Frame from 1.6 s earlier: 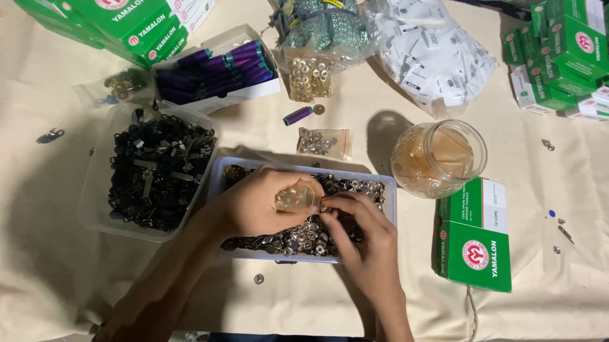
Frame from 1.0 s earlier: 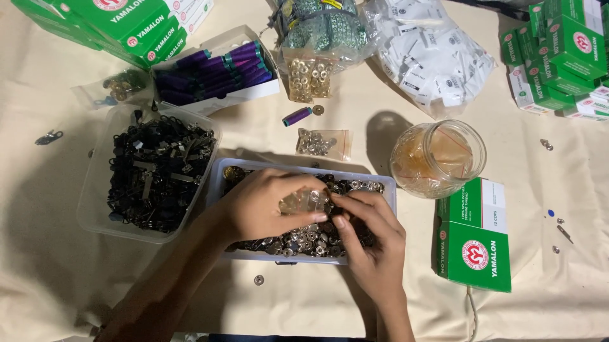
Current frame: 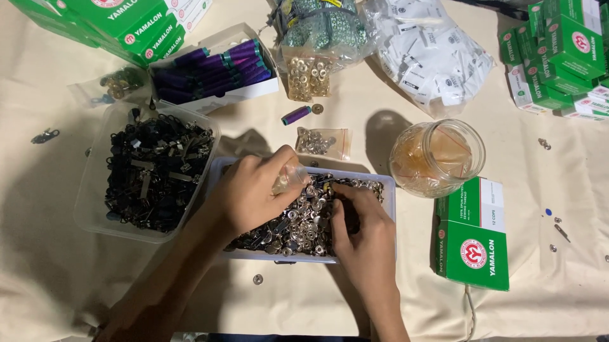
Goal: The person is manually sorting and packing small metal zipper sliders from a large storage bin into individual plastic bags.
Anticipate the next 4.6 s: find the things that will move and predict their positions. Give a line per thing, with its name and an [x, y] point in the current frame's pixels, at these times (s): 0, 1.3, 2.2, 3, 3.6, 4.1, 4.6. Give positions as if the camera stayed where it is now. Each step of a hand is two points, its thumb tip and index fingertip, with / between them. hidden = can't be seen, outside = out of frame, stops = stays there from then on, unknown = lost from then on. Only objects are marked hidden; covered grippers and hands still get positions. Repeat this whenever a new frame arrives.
small clear plastic bag of metal parts: [288, 180] [290, 178] [294, 193] [296, 193] [290, 176] [296, 210] [287, 206]
left hand: [299, 186]/[290, 172] [307, 188]/[306, 177] [313, 210]/[311, 196] [313, 209]/[314, 194] [310, 185]/[306, 181] [313, 244]/[304, 215] [311, 233]/[301, 207]
right hand: [340, 204]/[333, 190] [352, 202]/[342, 189] [326, 212]/[324, 201] [337, 210]/[327, 195] [344, 207]/[341, 194] [316, 245]/[331, 212] [332, 246]/[348, 212]

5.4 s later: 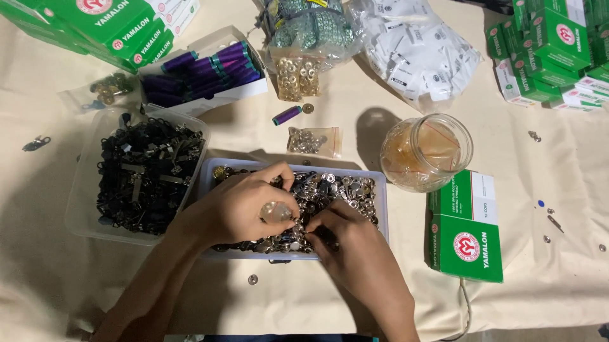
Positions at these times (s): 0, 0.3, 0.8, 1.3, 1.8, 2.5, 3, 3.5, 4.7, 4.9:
small clear plastic bag of metal parts: [276, 213] [280, 197] [281, 187] [285, 198] [284, 198] [283, 187] [279, 182] [279, 185] [278, 199] [278, 196]
left hand: [293, 228]/[288, 221] [303, 202]/[298, 195] [300, 204]/[289, 188] [305, 211]/[302, 188] [305, 212]/[300, 191] [304, 204]/[296, 182] [296, 184]/[292, 183] [283, 203]/[292, 180] [299, 210]/[302, 199] [298, 205]/[303, 196]
right hand: [311, 239]/[308, 231] [317, 229]/[316, 219] [297, 238]/[291, 229] [330, 207]/[327, 200] [319, 211]/[301, 192] [305, 232]/[301, 229] [304, 237]/[293, 225] [302, 239]/[301, 236] [310, 214]/[311, 209] [319, 207]/[317, 203]

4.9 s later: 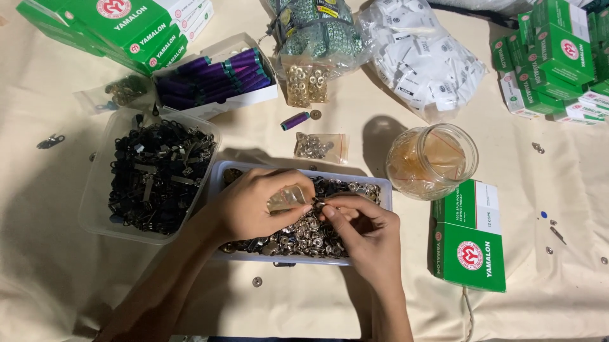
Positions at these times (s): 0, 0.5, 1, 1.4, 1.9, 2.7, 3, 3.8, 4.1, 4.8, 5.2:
small clear plastic bag of metal parts: [287, 199] [294, 210] [295, 209] [289, 194] [276, 172] [283, 197] [284, 197] [283, 195] [288, 199] [269, 168] [274, 172]
left hand: [307, 208]/[312, 199] [310, 221]/[313, 211] [309, 223]/[319, 202] [305, 200]/[317, 177] [298, 173]/[297, 164] [307, 205]/[311, 199] [310, 208]/[315, 198] [310, 210]/[312, 201] [310, 212]/[318, 196] [290, 162]/[289, 177] [300, 175]/[292, 174]
right hand: [327, 210]/[324, 206] [316, 217]/[312, 202] [330, 210]/[340, 205] [331, 201]/[327, 184] [291, 232]/[288, 221] [315, 214]/[318, 215] [313, 216]/[317, 199] [308, 215]/[314, 202] [333, 213]/[333, 209] [289, 227]/[284, 216] [271, 226]/[273, 218]

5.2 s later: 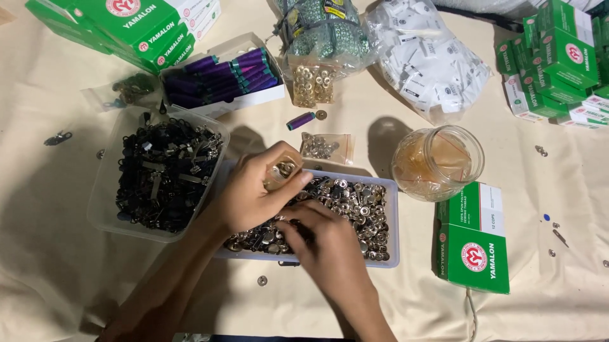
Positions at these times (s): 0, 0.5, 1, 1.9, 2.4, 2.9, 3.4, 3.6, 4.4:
small clear plastic bag of metal parts: [283, 171] [289, 197] [285, 191] [295, 191] [298, 189] [298, 186] [302, 209] [302, 200] [299, 176]
left hand: [308, 174]/[300, 174] [318, 210]/[316, 200] [313, 198]/[310, 194] [310, 204]/[308, 196] [316, 199]/[317, 186] [319, 198]/[318, 181] [319, 226]/[323, 202] [321, 216]/[328, 196] [311, 192]/[317, 158]
right hand: [278, 224]/[280, 216] [324, 210]/[317, 196] [330, 204]/[325, 199] [323, 215]/[321, 196] [324, 214]/[321, 201] [325, 213]/[321, 201] [335, 214]/[339, 211] [335, 215]/[328, 199] [317, 230]/[315, 221]

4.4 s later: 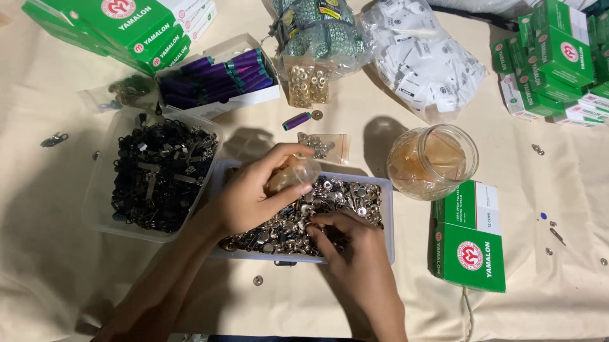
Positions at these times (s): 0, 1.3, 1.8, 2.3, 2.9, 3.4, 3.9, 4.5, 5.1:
small clear plastic bag of metal parts: [292, 176] [291, 170] [299, 178] [299, 178] [295, 185] [291, 183] [294, 188] [285, 180] [290, 192]
left hand: [305, 191]/[311, 157] [303, 179]/[295, 164] [309, 189]/[315, 183] [308, 190]/[313, 183] [308, 201]/[313, 178] [305, 193]/[312, 174] [308, 199]/[312, 181] [300, 189]/[310, 184] [310, 203]/[312, 185]
right hand: [311, 229]/[309, 220] [337, 218]/[333, 196] [296, 235]/[317, 191] [321, 213]/[316, 204] [303, 229]/[313, 199] [326, 212]/[322, 202] [312, 214]/[315, 203] [351, 222]/[350, 208] [332, 217]/[321, 206]

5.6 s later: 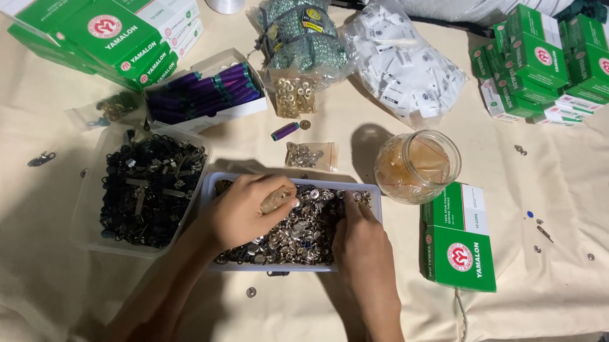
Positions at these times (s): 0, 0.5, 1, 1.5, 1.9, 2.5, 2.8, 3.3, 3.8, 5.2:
small clear plastic bag of metal parts: [277, 199] [279, 201] [281, 209] [278, 219] [274, 218] [279, 222] [280, 224] [282, 219] [283, 219] [288, 207]
left hand: [293, 202]/[290, 201] [297, 206]/[294, 201] [302, 217]/[301, 204] [301, 226]/[311, 215] [300, 224]/[310, 210] [302, 221]/[306, 212] [301, 222]/[283, 224] [302, 231]/[303, 212] [304, 238]/[303, 215] [304, 228]/[309, 189]
right hand: [347, 222]/[346, 191] [308, 254]/[321, 215] [310, 222]/[306, 214] [304, 225]/[292, 234] [306, 226]/[301, 219] [308, 221]/[308, 211] [307, 222]/[314, 227] [310, 226]/[311, 224] [341, 227]/[330, 212] [315, 220]/[317, 211]

